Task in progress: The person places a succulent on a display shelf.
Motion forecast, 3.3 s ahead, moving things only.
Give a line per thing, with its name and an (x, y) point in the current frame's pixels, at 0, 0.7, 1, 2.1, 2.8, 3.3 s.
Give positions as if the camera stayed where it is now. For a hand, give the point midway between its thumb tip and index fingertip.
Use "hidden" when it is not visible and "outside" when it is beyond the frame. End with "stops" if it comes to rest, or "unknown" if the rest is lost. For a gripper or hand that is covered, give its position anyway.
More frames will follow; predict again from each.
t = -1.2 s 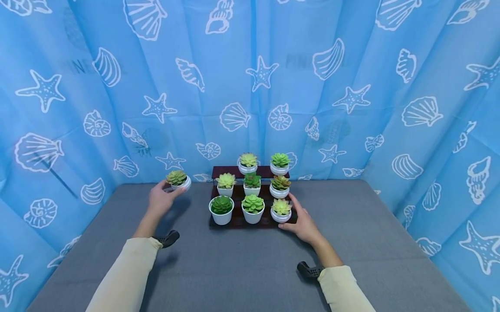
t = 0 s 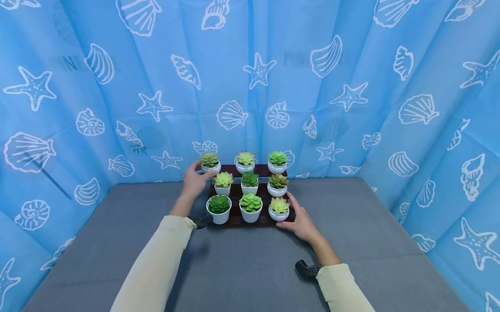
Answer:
olive-green succulent in round white pot: (210, 164) (216, 162) (221, 161) stops
left hand: (213, 166) (217, 164) (221, 165) (219, 180) (224, 184) (222, 185)

